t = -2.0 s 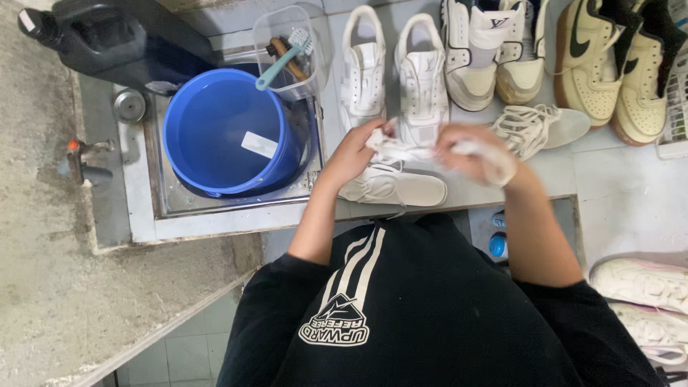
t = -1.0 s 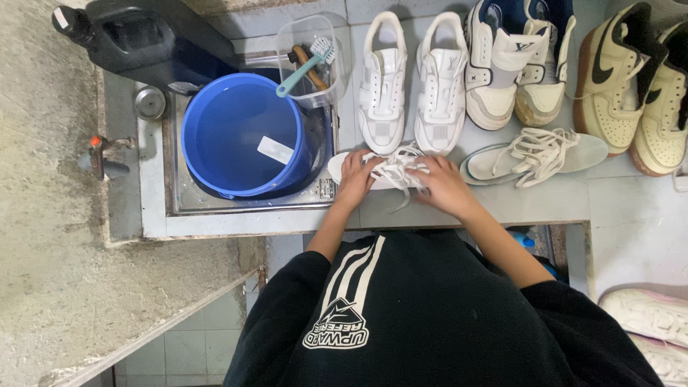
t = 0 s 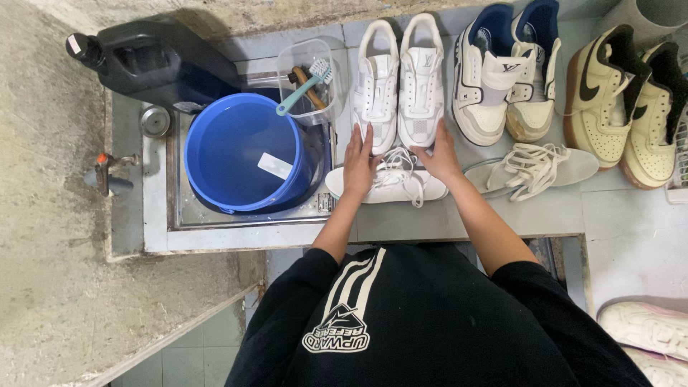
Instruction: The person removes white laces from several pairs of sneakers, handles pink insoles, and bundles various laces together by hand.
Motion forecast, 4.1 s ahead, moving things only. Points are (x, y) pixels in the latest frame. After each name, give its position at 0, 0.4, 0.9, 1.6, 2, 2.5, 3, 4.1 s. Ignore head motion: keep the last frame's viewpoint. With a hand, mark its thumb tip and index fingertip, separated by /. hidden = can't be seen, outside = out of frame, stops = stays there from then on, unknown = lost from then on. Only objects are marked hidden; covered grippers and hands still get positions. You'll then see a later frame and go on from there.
bundle of white laces: (396, 172) (396, 172) (391, 175) (413, 133) stops
white insoles with teal edges: (387, 185) (390, 179) (388, 176) (401, 190) (415, 134) stops
white and grey checkered sneaker: (375, 86) (433, 47) stops
white and grey checkered sneaker: (421, 82) (469, 41) stops
white and pink sneaker: (646, 328) (646, 328) (646, 328) (646, 328) (646, 328) (646, 328) (531, 231) (554, 206)
white and pink sneaker with gold label: (660, 370) (660, 370) (660, 370) (660, 370) (660, 370) (660, 370) (581, 273) (649, 244)
white sneaker lace: hidden hidden hidden hidden hidden (677, 286) (677, 286) outside
left hand: (379, 158)/(369, 127) (375, 207)/(356, 156) (380, 195)/(368, 169) (453, 210)/(462, 192) (475, 215)/(485, 201) (559, 235)/(569, 222) (602, 255)/(611, 239) (633, 222)/(639, 202)
right hand: (413, 151)/(443, 120) (405, 200)/(421, 155) (409, 188)/(409, 171) (503, 192)/(510, 190) (516, 205)/(535, 193) outside (627, 275)/(621, 275) (683, 321)/(666, 324)

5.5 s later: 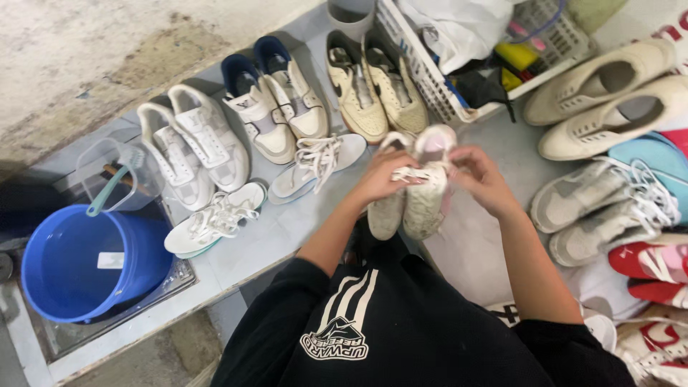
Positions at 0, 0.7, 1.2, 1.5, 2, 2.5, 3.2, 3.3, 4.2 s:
white and pink sneaker: (387, 191) (204, 181) (205, 180) (213, 182) (265, 172) (300, 165) (201, 223) (204, 227) (223, 238)
white and pink sneaker with gold label: (429, 183) (259, 148) (263, 150) (268, 149) (308, 140) (334, 115) (207, 175) (207, 181) (237, 195)
cream Nike sneaker: (356, 88) (356, 88) (328, 98) (316, 63) (475, 162) (474, 169) (416, 173) stops
cream Nike sneaker: (396, 84) (396, 67) (360, 74) (368, 54) (498, 202) (507, 200) (435, 198) stops
grey insoles with cream laces: (318, 164) (318, 164) (318, 164) (318, 164) hidden hidden (328, 176) (347, 169) (314, 179)
white sneaker lace: (430, 177) (244, 138) (247, 144) (258, 142) (298, 132) (323, 109) (202, 174) (201, 181) (223, 196)
left hand: (418, 185)/(417, 168) (246, 159)/(230, 151) (250, 160)/(238, 150) (254, 159)/(241, 149) (295, 144)/(283, 134) (319, 125)/(304, 115) (201, 190)/(180, 194) (200, 196)/(180, 201) (227, 210)/(210, 209)
right hand: (454, 170)/(453, 156) (368, 74)/(374, 64) (349, 79)/(355, 56) (386, 62)/(412, 32) (521, 171)/(553, 169) (492, 164)/(531, 145) (349, 197)/(325, 169) (374, 193)/(346, 166) (277, 121)/(270, 82)

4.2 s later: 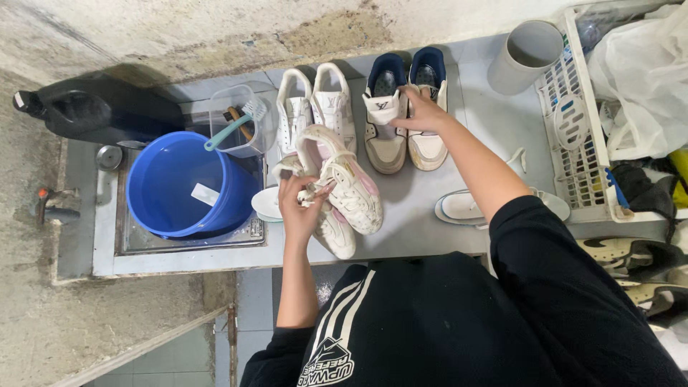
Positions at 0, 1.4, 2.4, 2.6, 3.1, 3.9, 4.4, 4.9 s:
white and pink sneaker: (325, 217) (382, 145) (376, 146) (376, 146) (372, 151) (377, 149) (384, 142) (384, 142)
white and pink sneaker with gold label: (342, 180) (417, 138) (413, 148) (412, 148) (412, 148) (411, 147) (423, 153) (420, 153)
white sneaker with navy lining: (385, 114) (494, 150) (485, 155) stops
white sneaker with navy lining: (428, 109) (529, 136) (527, 145) stops
white sneaker lace: (340, 177) (417, 130) (416, 134) (433, 141) (421, 121) (408, 130) (418, 145) (422, 140)
left hand: (329, 190)/(316, 182) (407, 137)/(410, 118) (400, 165)/(394, 158) (403, 163)/(392, 150) (402, 150)/(397, 148) (377, 151)/(373, 126) (408, 157)/(404, 152) (415, 146)/(407, 149)
right hand: (394, 126)/(403, 88) (492, 149)/(504, 130) (429, 133)/(434, 125) (452, 126)/(448, 123) (432, 109)/(429, 92) (418, 153)/(425, 150) (433, 158)/(437, 155) (430, 159)/(434, 156)

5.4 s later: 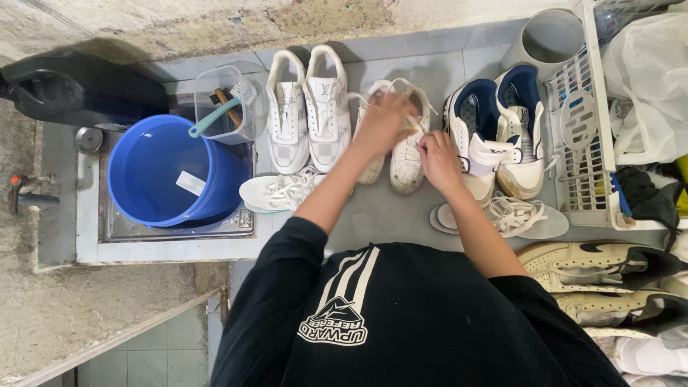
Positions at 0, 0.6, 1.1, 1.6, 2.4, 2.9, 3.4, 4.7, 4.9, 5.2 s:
white sneaker lace: (413, 127) (415, 133) (411, 132) (411, 138) (406, 135) (427, 132) (412, 138) (404, 127) (412, 127) (447, 127)
left hand: (410, 129)/(413, 114) (406, 129)/(408, 111) (401, 132)/(391, 135) (394, 134)/(384, 135) (389, 130)/(380, 135) (389, 126)/(379, 131) (388, 128)/(380, 129) (387, 124)/(374, 118) (386, 125)/(377, 127) (384, 125)/(375, 126)
right hand: (417, 149)/(422, 145) (420, 150)/(428, 147) (416, 149)/(421, 147) (413, 152)/(421, 144) (409, 147)/(413, 143) (446, 135)/(452, 129) (419, 145)/(423, 141) (408, 139)/(415, 130) (421, 135)/(428, 131) (485, 117)/(493, 118)

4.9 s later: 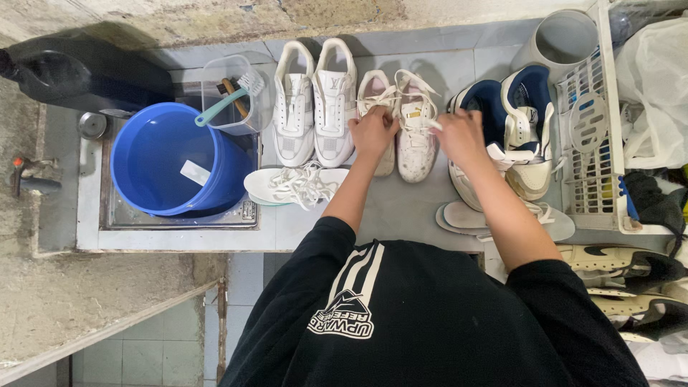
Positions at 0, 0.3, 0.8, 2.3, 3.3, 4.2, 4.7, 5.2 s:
white sneaker lace: (424, 124) (459, 125) (426, 122) (419, 127) (398, 136) (391, 141) (374, 140) (371, 129)
left hand: (397, 121)/(388, 122) (395, 120)/(386, 121) (408, 129)/(404, 122) (406, 133)/(403, 137) (378, 124)/(379, 137) (353, 131)/(363, 136) (314, 135)/(320, 144) (321, 103)/(330, 103)
right hand: (432, 132)/(439, 128) (498, 116)/(506, 117) (434, 134)/(433, 124) (432, 120)/(438, 106) (429, 126)/(439, 123) stops

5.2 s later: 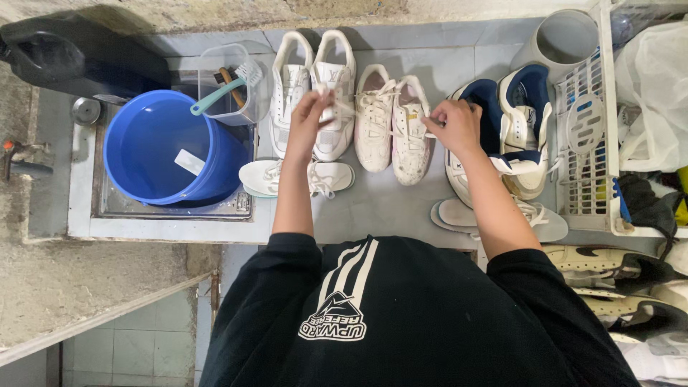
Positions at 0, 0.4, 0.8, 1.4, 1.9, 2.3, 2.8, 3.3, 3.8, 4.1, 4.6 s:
white sneaker lace: (371, 124) (393, 136) (417, 137) (410, 130) (412, 132) (465, 123) (425, 130) (425, 133) (422, 136) (412, 144) (411, 144)
left hand: (321, 96)/(330, 97) (375, 107)/(364, 90) (396, 128)/(387, 122) (394, 128)/(388, 123) (396, 129)/(389, 128) (391, 129)/(385, 126) (416, 143)/(419, 129) (418, 142)/(419, 132) (398, 140)/(400, 136) (387, 135)/(396, 136) (396, 153)/(390, 150)
right hand: (425, 121)/(436, 119) (407, 145)/(411, 137) (428, 140)/(431, 139) (413, 135)/(414, 132) (407, 140)/(406, 131) (526, 98)/(525, 96) (428, 122)/(430, 112) (433, 128)/(431, 116) (436, 128)/(432, 124) (433, 133)/(430, 129) (432, 134)/(430, 130)

